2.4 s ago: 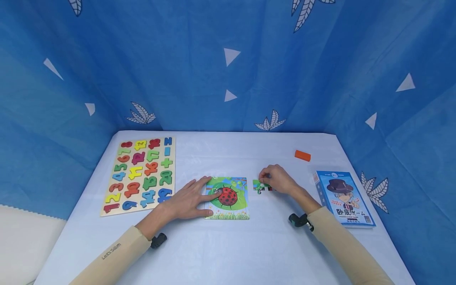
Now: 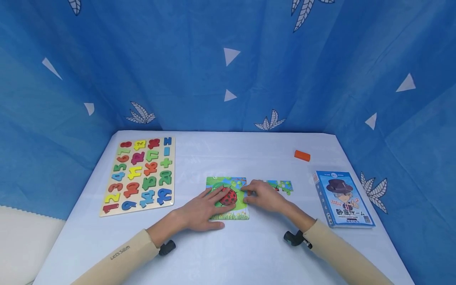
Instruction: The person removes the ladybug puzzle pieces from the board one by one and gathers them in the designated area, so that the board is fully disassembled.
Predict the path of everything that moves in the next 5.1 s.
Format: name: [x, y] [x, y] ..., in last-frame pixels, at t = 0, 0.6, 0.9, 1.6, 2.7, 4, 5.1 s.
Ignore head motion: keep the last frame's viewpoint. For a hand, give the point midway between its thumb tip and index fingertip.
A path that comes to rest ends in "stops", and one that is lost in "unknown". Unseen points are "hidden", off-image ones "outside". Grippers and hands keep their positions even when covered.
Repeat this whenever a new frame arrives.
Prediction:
red and light green edge puzzle piece: [240, 196] [240, 196] [240, 196] [239, 195] [237, 196] [275, 199] [289, 201]
right hand: [242, 197] [242, 198] [242, 198] [242, 197] [243, 196] [280, 195] [293, 199]

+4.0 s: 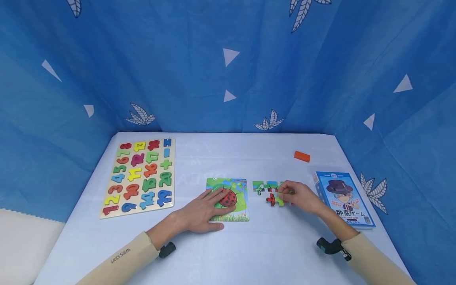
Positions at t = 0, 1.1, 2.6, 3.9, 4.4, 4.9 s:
red and light green edge puzzle piece: [275, 199] [289, 202] [290, 201] hidden [290, 201] [290, 201]
right hand: [280, 196] [293, 200] [293, 198] [272, 196] [246, 197] [232, 197]

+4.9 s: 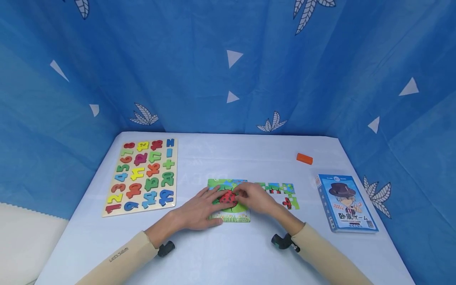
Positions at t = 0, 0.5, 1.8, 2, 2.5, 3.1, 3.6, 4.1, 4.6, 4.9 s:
red black-spotted puzzle piece: [228, 197] [228, 197] [227, 196] [228, 196] [227, 196] [227, 196] [227, 197] [229, 198] [258, 201] [273, 201]
right hand: [234, 198] [229, 198] [227, 195] [227, 194] [227, 193] [227, 193] [228, 193] [232, 192] [257, 193] [272, 192]

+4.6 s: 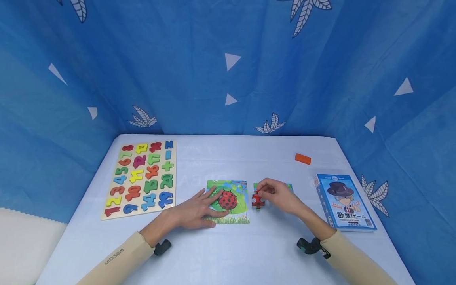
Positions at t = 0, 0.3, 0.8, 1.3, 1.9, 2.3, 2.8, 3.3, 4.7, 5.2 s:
red black-spotted puzzle piece: [258, 201] [272, 201] [277, 204] stops
right hand: [257, 193] [271, 192] [276, 195] [276, 195] [275, 196] [275, 197] [275, 197] [274, 196] [220, 202] [220, 202]

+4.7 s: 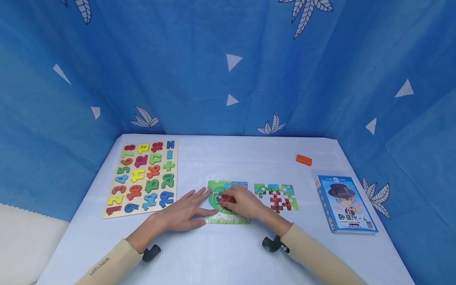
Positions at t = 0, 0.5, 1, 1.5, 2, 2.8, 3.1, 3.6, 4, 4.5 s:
green ladybug-face puzzle piece: [216, 199] [216, 198] [216, 198] [217, 198] [216, 198] [216, 198] [216, 198] [230, 199] [255, 199] [261, 201]
right hand: [220, 202] [220, 202] [220, 202] [220, 202] [220, 200] [220, 201] [220, 201] [238, 198] [260, 197] [265, 200]

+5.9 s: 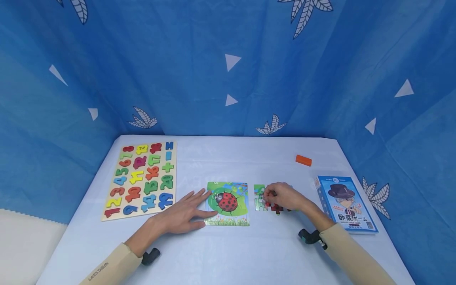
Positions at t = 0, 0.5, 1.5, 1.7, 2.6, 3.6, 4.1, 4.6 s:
right hand: [266, 202] [265, 202] [255, 201] [248, 204] [240, 211] stops

